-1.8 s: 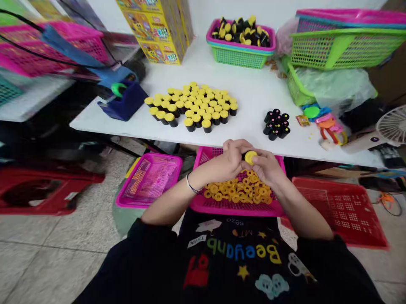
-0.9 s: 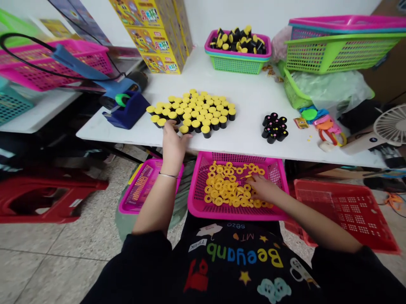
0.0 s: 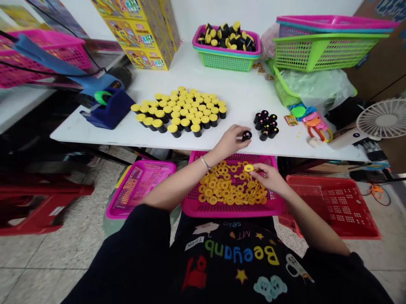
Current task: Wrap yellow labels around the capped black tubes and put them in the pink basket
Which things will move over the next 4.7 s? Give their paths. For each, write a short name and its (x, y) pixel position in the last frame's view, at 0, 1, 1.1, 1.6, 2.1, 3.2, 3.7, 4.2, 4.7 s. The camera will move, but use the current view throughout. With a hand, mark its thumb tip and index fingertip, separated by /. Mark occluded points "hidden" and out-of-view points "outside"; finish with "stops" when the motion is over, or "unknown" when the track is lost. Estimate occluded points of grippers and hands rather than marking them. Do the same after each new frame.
small black tube: (246, 135) (232, 164) (234, 165) (239, 170) (243, 169) (186, 133) stops
yellow plastic cap: (249, 168) (238, 160) (239, 159) (240, 163) (245, 167) (186, 130) stops
right hand: (250, 172)/(247, 169) (233, 177)/(234, 157) (232, 176)/(236, 154) (242, 175)/(238, 159) (246, 173)/(240, 159) (247, 193)/(247, 191) (239, 184)/(237, 187) stops

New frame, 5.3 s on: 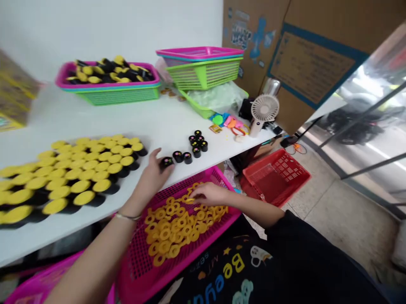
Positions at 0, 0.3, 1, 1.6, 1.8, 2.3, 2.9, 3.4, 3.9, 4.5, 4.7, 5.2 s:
small black tube: (166, 162) (176, 171) (129, 222) (124, 238) (128, 237) (133, 240) (136, 235) (162, 222) (126, 185) (123, 181) stops
yellow plastic cap: (190, 200) (199, 176) (134, 216) (128, 231) (130, 230) (138, 229) (138, 222) (163, 218) (126, 179) (122, 175) stops
small black tube: (178, 156) (178, 156) (178, 156) (178, 156) (178, 156) (178, 156) (178, 156) (178, 156) (178, 156) (181, 156) (172, 166) (162, 206)
yellow plastic cap: hidden hidden hidden hidden hidden hidden hidden hidden hidden hidden (190, 213) (155, 203)
left hand: (181, 164)/(168, 147) (185, 174)/(176, 165) (165, 209)/(165, 180) (158, 214)/(157, 191) (157, 215)/(155, 192) (151, 207)/(160, 193) (155, 204)/(166, 195) (183, 216)/(182, 200) (139, 179)/(138, 171) (187, 161)/(183, 150) (181, 170)/(176, 164) (177, 209)/(171, 199)
right hand: (198, 203)/(192, 201) (199, 182)/(196, 176) (189, 201)/(161, 206) (187, 211)/(161, 219) (188, 215)/(164, 221) (175, 223)/(158, 211) (173, 218)/(163, 208) (175, 212)/(172, 207) (199, 220)/(191, 214) (201, 217)/(198, 219) (197, 208)/(195, 212) (187, 198)/(173, 203)

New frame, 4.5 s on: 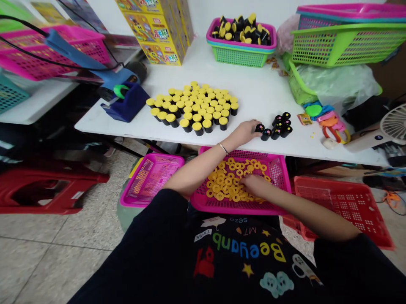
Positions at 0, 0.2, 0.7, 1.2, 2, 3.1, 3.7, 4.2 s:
small black tube: (259, 128) (253, 133) (245, 160) (238, 167) (241, 168) (242, 127) stops
yellow plastic cap: hidden (246, 179) (249, 155) (242, 160) (243, 162) (242, 123) stops
small black tube: (266, 134) (266, 134) (266, 134) (266, 134) (266, 134) (266, 134) (262, 136) (240, 156)
left hand: (261, 135)/(262, 124) (257, 140)/(254, 132) (249, 170)/(246, 159) (240, 154)/(238, 149) (244, 160)/(244, 153) (241, 129)/(243, 120) (265, 142)/(263, 135) (246, 164)/(242, 152)
right hand: (245, 187)/(242, 187) (248, 179)/(245, 180) (259, 166)/(252, 164) (251, 171)/(246, 165) (251, 173)/(250, 161) (242, 193)/(238, 184) (247, 189)/(246, 187) (260, 174)/(255, 177)

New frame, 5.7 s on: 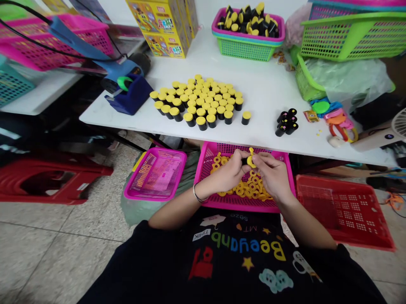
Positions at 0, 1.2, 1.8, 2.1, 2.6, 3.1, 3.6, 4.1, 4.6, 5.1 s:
small black tube: (246, 160) (249, 169) (256, 174) (258, 172) (261, 177) (237, 131) (238, 122) stops
yellow plastic cap: (251, 160) (251, 159) (256, 166) (257, 165) (261, 170) (237, 126) (238, 118) stops
small black tube: (280, 131) (280, 131) (280, 131) (280, 131) (280, 131) (280, 131) (282, 130) (271, 138) (253, 154) (250, 158)
yellow plastic cap: hidden hidden hidden hidden hidden hidden hidden (258, 173) (260, 150) (255, 149)
left hand: (251, 167)/(248, 161) (246, 151)/(247, 154) (259, 176)/(254, 155) (261, 176)/(257, 154) (262, 180)/(255, 155) (239, 132)/(240, 124) (278, 134)/(277, 112) (273, 145)/(272, 135) (263, 163)/(256, 153) (251, 145)/(254, 151)
right hand: (254, 159)/(253, 157) (247, 171)/(254, 149) (255, 176)/(255, 166) (260, 174)/(258, 163) (262, 178)/(260, 170) (247, 190)/(240, 178) (247, 190)/(244, 186) (260, 176)/(256, 172) (267, 159)/(262, 150) (254, 165)/(252, 152)

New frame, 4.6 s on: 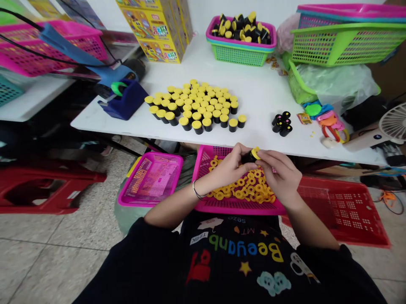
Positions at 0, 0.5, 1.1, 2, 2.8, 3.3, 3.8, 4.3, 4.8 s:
small black tube: (248, 157) (245, 161) (247, 160) (252, 161) (232, 133) stops
yellow plastic cap: (256, 153) (250, 152) (249, 152) (252, 155) (233, 129) stops
small black tube: (277, 127) (277, 127) (277, 127) (277, 127) (277, 127) (277, 127) (269, 126) (259, 123) (260, 124)
yellow plastic cap: hidden hidden hidden hidden hidden (280, 155) (289, 137) (263, 122) (262, 122)
left hand: (258, 165)/(251, 156) (245, 148)/(249, 154) (244, 141)/(251, 144) (256, 157)/(254, 147) (233, 136)/(232, 128) (276, 136)/(275, 119) (270, 131)/(270, 119) (262, 128)/(259, 114) (260, 128)/(261, 122)
right hand: (262, 162)/(257, 153) (250, 168)/(247, 155) (250, 165)/(255, 146) (256, 165)/(248, 152) (254, 188)/(251, 186) (280, 158)/(276, 153) (288, 139)/(286, 136) (269, 125)/(259, 122) (266, 124)/(258, 126)

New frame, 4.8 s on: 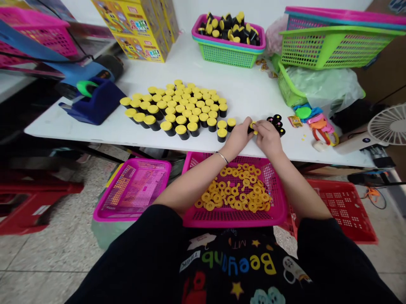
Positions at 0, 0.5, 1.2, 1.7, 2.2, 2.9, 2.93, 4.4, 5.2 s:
right hand: (257, 129)/(249, 131) (256, 133)/(248, 127) (256, 132)/(247, 130) (254, 126)/(256, 123) (258, 129)/(255, 128) (258, 133)/(251, 130) (258, 133)/(252, 130) (253, 123)/(256, 119) (254, 122)/(257, 118)

